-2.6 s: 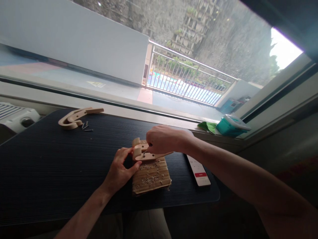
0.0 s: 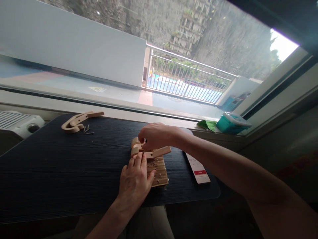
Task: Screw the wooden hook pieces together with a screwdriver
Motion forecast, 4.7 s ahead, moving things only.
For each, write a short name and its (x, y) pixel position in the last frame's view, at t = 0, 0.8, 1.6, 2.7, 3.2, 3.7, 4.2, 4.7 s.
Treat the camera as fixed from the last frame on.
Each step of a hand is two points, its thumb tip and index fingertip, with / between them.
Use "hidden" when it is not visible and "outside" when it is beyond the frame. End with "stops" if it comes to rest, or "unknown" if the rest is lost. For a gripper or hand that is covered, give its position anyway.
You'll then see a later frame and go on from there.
right hand: (146, 147)/(143, 144) (148, 142)/(147, 143) (154, 140)/(148, 142) (143, 142)/(146, 141) (146, 144)/(147, 143) stops

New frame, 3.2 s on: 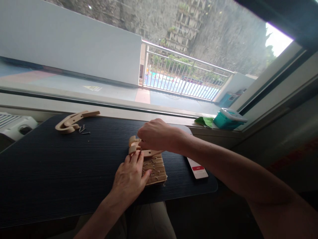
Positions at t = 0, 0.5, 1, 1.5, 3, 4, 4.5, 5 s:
small black-handled screwdriver: (142, 146) (143, 143) (144, 140) (142, 141) (143, 145) (145, 140) stops
left hand: (146, 167)/(142, 152) (148, 165)/(143, 151) (148, 165)/(143, 151) (148, 165)/(143, 152) (148, 166)/(143, 153) (140, 151)/(139, 129) (140, 150)/(139, 129) (141, 151)/(144, 141)

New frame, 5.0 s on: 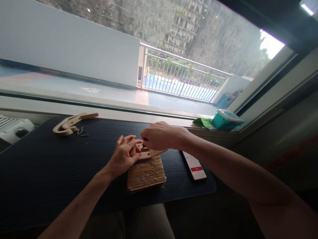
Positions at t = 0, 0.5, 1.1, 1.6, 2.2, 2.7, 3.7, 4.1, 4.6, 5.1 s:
left hand: (140, 152)/(142, 143) (140, 153)/(142, 146) (140, 153)/(142, 148) (141, 153)/(141, 149) (141, 153)/(141, 152) (140, 153)/(141, 151) (139, 154)/(140, 151) (140, 155)/(140, 151) (140, 156)/(140, 154) (140, 157)/(139, 155)
right hand: (146, 143)/(148, 145) (144, 146)/(146, 145) (139, 143)/(146, 144) (145, 145)/(146, 145) (143, 144)/(145, 144) (142, 144)/(140, 139) (143, 147)/(145, 152) (142, 147)/(145, 151) (145, 144)/(145, 149) (143, 147)/(146, 153)

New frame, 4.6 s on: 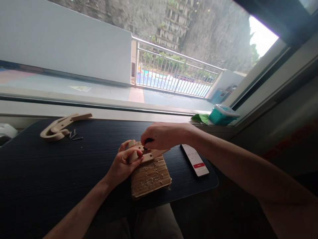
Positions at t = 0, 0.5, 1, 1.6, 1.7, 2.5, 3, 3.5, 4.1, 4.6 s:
small black-handled screwdriver: (147, 143) (146, 147) (144, 143) (144, 146) (145, 146) (146, 147) (144, 150) stops
left hand: (142, 158)/(141, 155) (142, 158)/(141, 156) (142, 158)/(141, 156) (141, 158)/(141, 155) (141, 158)/(141, 155) (141, 158)/(141, 155) (140, 162)/(142, 151) (137, 161)/(142, 150) (140, 159)/(142, 151) (140, 157)/(142, 151)

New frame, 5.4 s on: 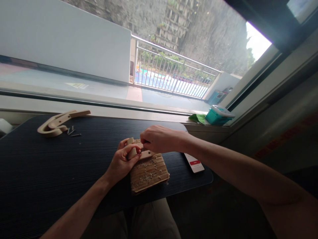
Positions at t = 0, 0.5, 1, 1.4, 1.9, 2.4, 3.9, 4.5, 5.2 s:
small black-handled screwdriver: (144, 145) (144, 144) (142, 144) (142, 143) (144, 142) (146, 138) (144, 127) (143, 129) (144, 130)
curved wooden hook: (145, 155) (144, 155) (145, 154) (144, 155) (144, 154) (145, 154) (142, 145) stops
left hand: (140, 153)/(140, 150) (140, 153)/(139, 149) (140, 154)/(139, 149) (140, 154)/(139, 149) (140, 154)/(139, 150) (139, 157)/(139, 148) (136, 145)/(137, 136) (136, 144)/(137, 137) (135, 146)/(132, 133)
right hand: (146, 143)/(147, 148) (146, 145)/(146, 145) (143, 144)/(145, 146) (144, 143)/(143, 147) (144, 145)/(144, 145) (142, 142)/(143, 143) (144, 129)/(137, 125) (143, 127)/(136, 123) (142, 129)/(138, 125)

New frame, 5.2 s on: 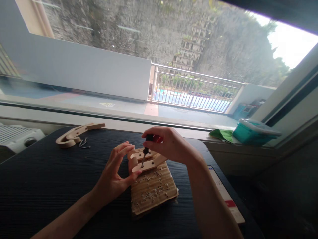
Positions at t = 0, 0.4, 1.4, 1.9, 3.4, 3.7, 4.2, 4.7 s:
left hand: (137, 167)/(135, 149) (137, 168)/(136, 155) (136, 166)/(136, 155) (135, 166)/(135, 155) (132, 169)/(131, 159) stops
right hand: (144, 144)/(141, 140) (143, 143)/(138, 136) (147, 141)/(138, 135) (148, 140)/(138, 135) (147, 141)/(141, 135) (142, 143)/(140, 138) (141, 143)/(137, 136) (143, 142)/(142, 137)

